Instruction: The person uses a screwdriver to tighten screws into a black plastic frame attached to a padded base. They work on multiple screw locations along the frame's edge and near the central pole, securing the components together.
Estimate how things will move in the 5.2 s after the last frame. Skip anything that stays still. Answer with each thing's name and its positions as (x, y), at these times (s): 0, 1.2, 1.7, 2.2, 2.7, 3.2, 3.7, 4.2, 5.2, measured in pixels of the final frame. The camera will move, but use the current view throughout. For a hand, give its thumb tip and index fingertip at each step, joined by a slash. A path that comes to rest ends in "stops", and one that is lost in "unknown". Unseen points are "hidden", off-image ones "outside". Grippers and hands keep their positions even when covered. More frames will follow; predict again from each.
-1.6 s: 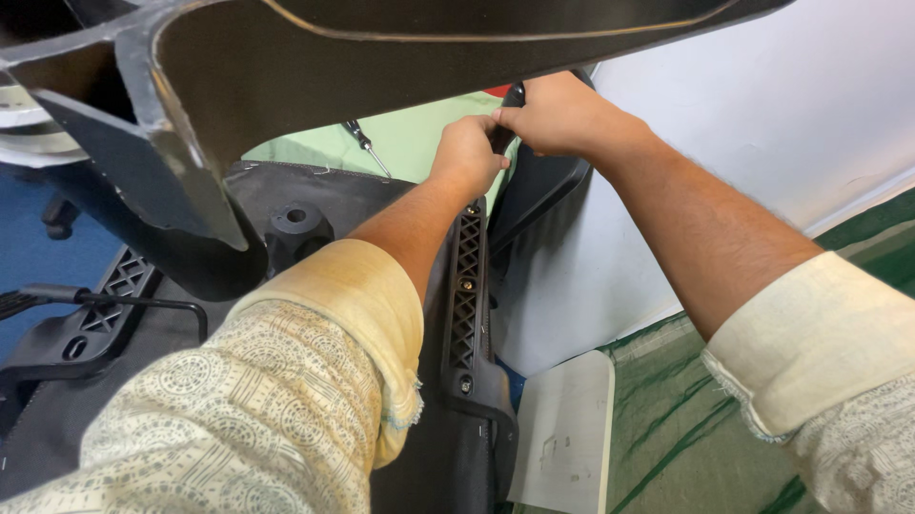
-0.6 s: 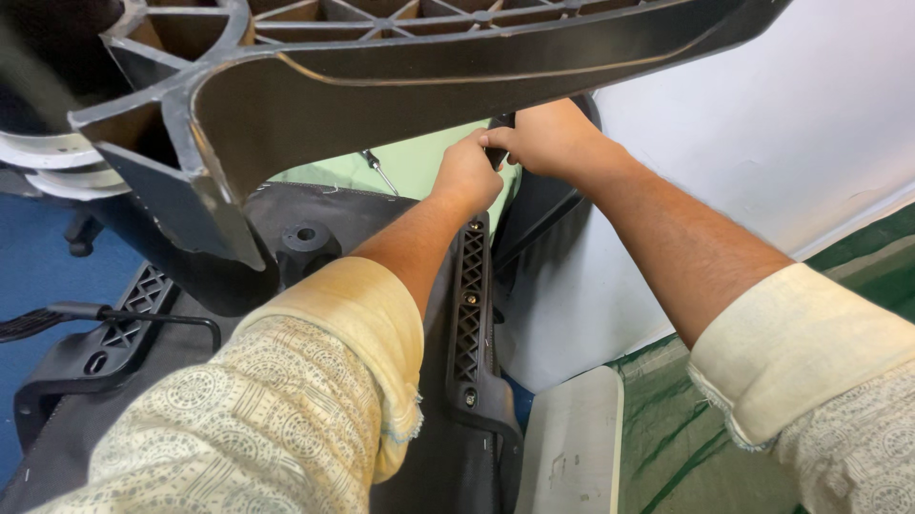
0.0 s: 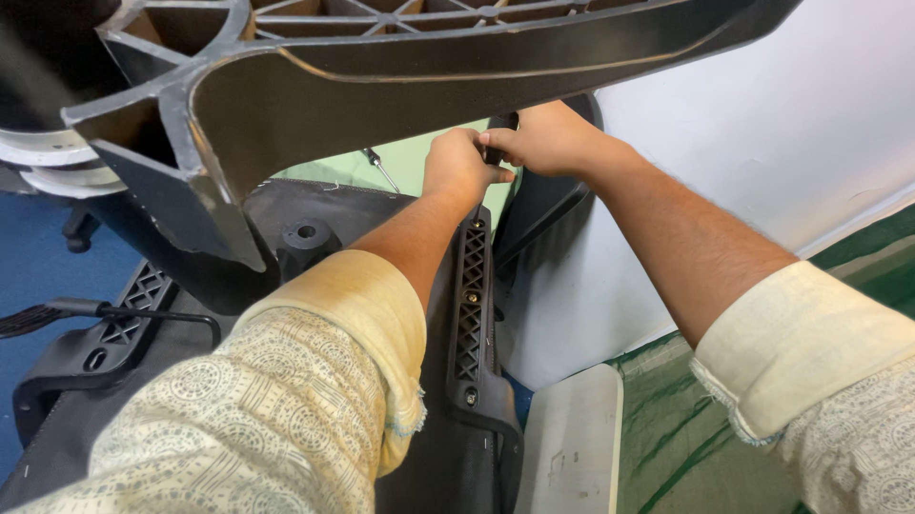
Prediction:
left hand: (509, 181)/(489, 163) (506, 176)/(498, 147) (505, 174)/(493, 157) (495, 176)/(494, 165) (496, 176)/(486, 161) (493, 177)/(487, 170) (495, 167)/(487, 161) (495, 159)/(488, 151) (511, 181)/(491, 170)
right hand: (486, 138)/(500, 140) (491, 141)/(490, 139) (488, 130)/(501, 122) (484, 136)/(489, 105) (487, 140)/(484, 126) (487, 143)/(481, 131) (481, 138)/(484, 126) (471, 135)/(474, 121) (498, 138)/(495, 122)

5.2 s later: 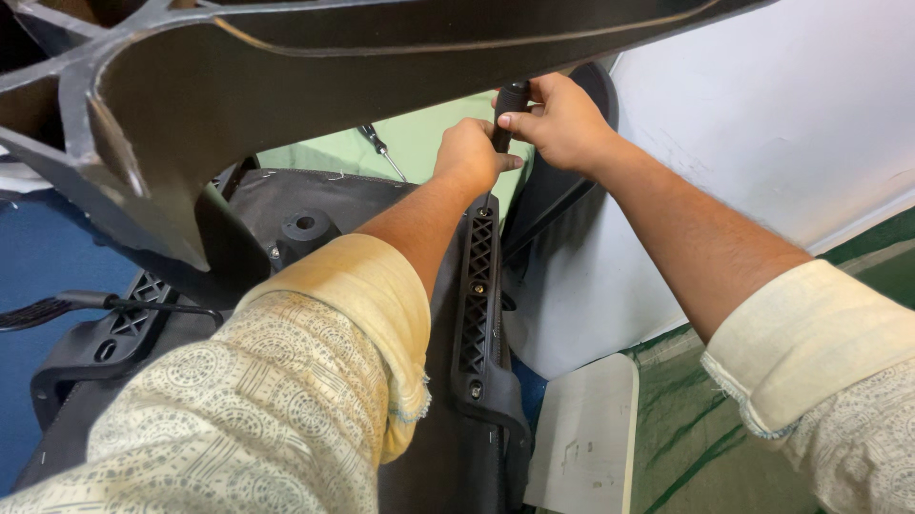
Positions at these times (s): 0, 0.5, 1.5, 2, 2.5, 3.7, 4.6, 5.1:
large black-handled screwdriver: (500, 140) (506, 139) (507, 138) (502, 140) (499, 141) (463, 303) (453, 425) (426, 467)
left hand: (520, 165)/(499, 154) (520, 160)/(508, 144) (520, 159)/(508, 146) (522, 161)/(504, 147) (505, 162)/(499, 157) (380, 344)/(383, 327) (276, 407)/(289, 391) (237, 408)/(251, 395)
right hand: (505, 120)/(501, 103) (512, 120)/(502, 104) (509, 115)/(512, 101) (505, 119)/(510, 94) (490, 118)/(508, 104) (444, 240)/(459, 214) (400, 357)/(402, 346) (371, 397)/(374, 382)

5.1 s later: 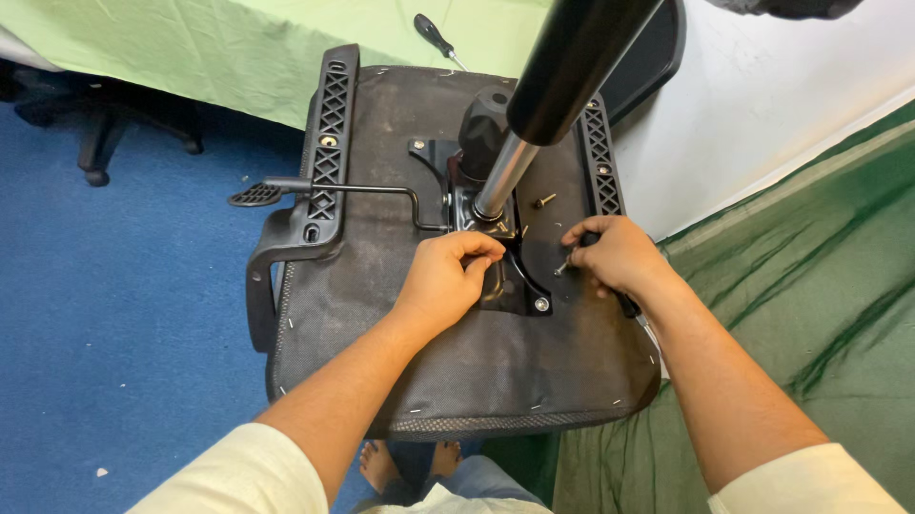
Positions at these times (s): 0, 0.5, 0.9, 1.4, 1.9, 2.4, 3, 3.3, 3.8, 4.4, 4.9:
large black-handled screwdriver: (631, 310) (623, 314) (577, 332) (493, 308) (455, 307) (435, 312) (422, 303) (418, 300) (416, 297) (411, 291) (406, 299)
silver screw: (562, 267) (539, 247) (469, 258) (415, 249) (399, 259) (386, 263) (370, 260) (363, 246) (364, 238) (365, 231) (358, 236)
left hand: (487, 259)/(496, 249) (503, 272)/(501, 261) (480, 268)/(483, 271) (295, 251)/(274, 235) (308, 248)/(325, 265) (294, 235)/(322, 255) (301, 228)/(297, 223) (306, 233)/(296, 220) (306, 236)/(306, 226) (320, 257)/(298, 209) (323, 255)/(302, 208)
right hand: (570, 259)/(567, 248) (547, 261)/(557, 257) (477, 277)/(484, 267) (407, 265)/(409, 255) (376, 270)/(373, 239) (360, 270)/(366, 254) (353, 251)/(356, 246) (349, 243)/(350, 235) (356, 233)/(355, 231) (355, 224)/(355, 224) (344, 227)/(346, 231)

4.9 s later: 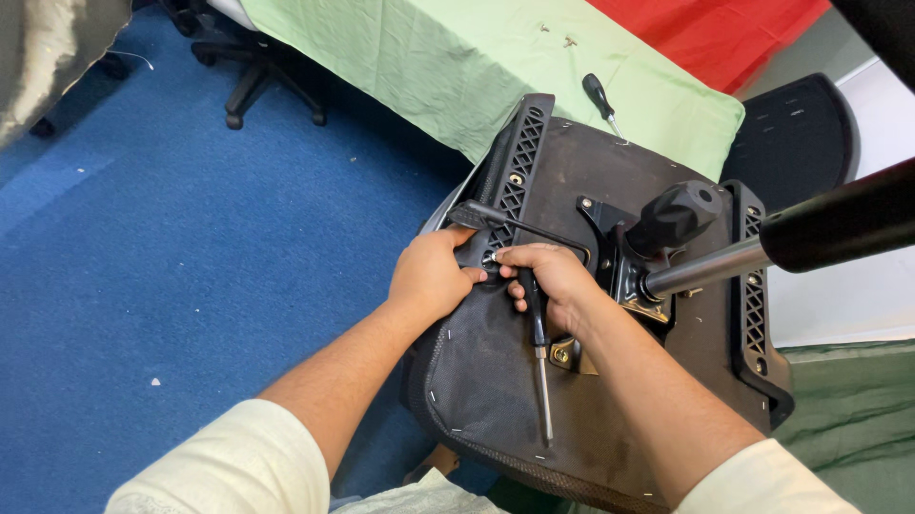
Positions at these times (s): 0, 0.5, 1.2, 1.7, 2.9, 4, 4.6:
large black-handled screwdriver: (539, 338) (541, 335) (541, 333) (550, 331) (559, 222) (514, 221) (496, 212)
silver screw: (490, 258) (491, 254) (489, 255) (489, 256) (475, 263) (463, 272) (453, 272)
left hand: (485, 276)/(478, 226) (488, 272)/(482, 231) (487, 273)/(488, 243) (487, 274)/(484, 248) (479, 270)/(473, 257) (463, 274)/(467, 260) (464, 281)/(458, 264)
right hand: (503, 254)/(500, 256) (500, 251)/(507, 257) (501, 250)/(498, 258) (497, 255)/(510, 264) (613, 191)/(634, 149) (538, 199)/(556, 141) (534, 181)/(546, 112)

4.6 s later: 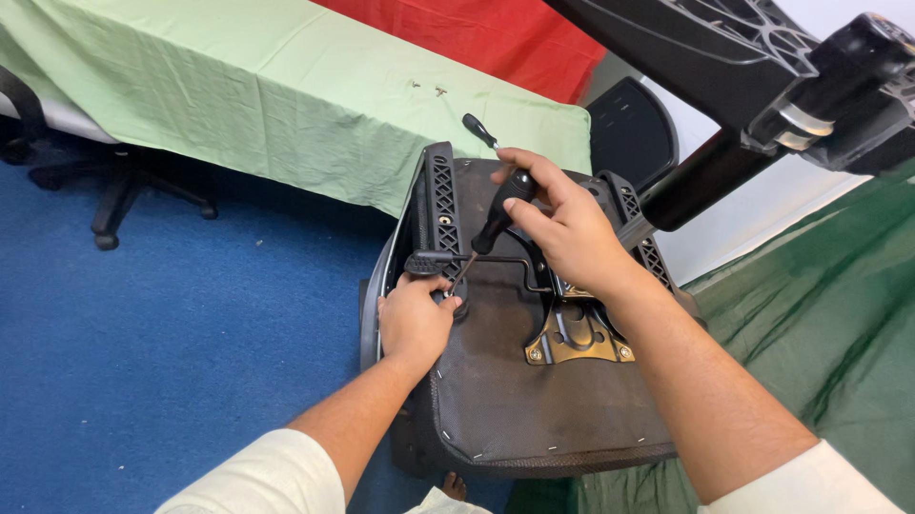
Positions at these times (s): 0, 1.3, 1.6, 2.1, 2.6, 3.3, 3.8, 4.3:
large black-handled screwdriver: (486, 237) (521, 237) (518, 235) (532, 238) stops
silver screw: (446, 296) (463, 291) (465, 291) (467, 290) (463, 290) (463, 287) (464, 288) (470, 287)
right hand: (508, 207)/(500, 157) (511, 205)/(507, 160) (503, 211)/(508, 187) (516, 208)/(515, 179) (522, 221)/(518, 163) (523, 212)/(521, 157) (519, 217)/(522, 170) (531, 213)/(522, 154)

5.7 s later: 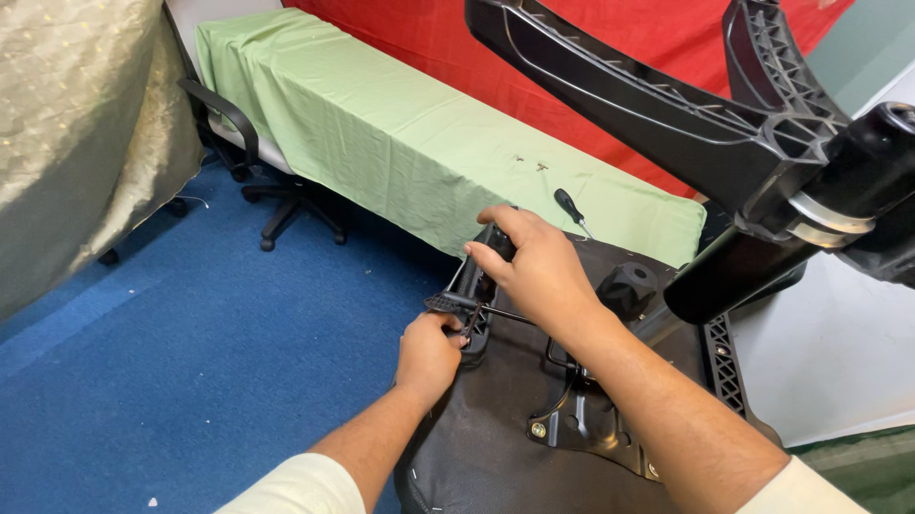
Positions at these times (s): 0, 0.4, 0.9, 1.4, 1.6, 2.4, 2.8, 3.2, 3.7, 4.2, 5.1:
large black-handled screwdriver: (483, 283) (485, 282) (486, 284) (490, 286) (484, 289) (493, 291) (477, 283) (464, 279) (454, 283) (448, 285) (468, 281)
silver screw: (465, 338) (465, 338) (464, 336) (465, 335) (462, 336) (465, 337) (458, 340) (449, 339) stops
left hand: (465, 338)/(463, 335) (468, 342)/(464, 334) (465, 340)/(458, 334) (466, 337)/(459, 329) (462, 336)/(461, 332) (462, 337)/(459, 327) (457, 342)/(454, 330) (448, 341)/(445, 332) (439, 338)/(440, 329) (440, 342)/(440, 333) (444, 335)/(436, 328)
right hand: (469, 250)/(483, 221) (485, 249)/(489, 214) (486, 247)/(480, 212) (490, 246)/(488, 206) (468, 253)/(488, 231) (491, 242)/(496, 228) (476, 239)/(492, 236) (466, 248)/(477, 224) (461, 236)/(480, 206) (452, 239)/(464, 211) (477, 241)/(483, 215)

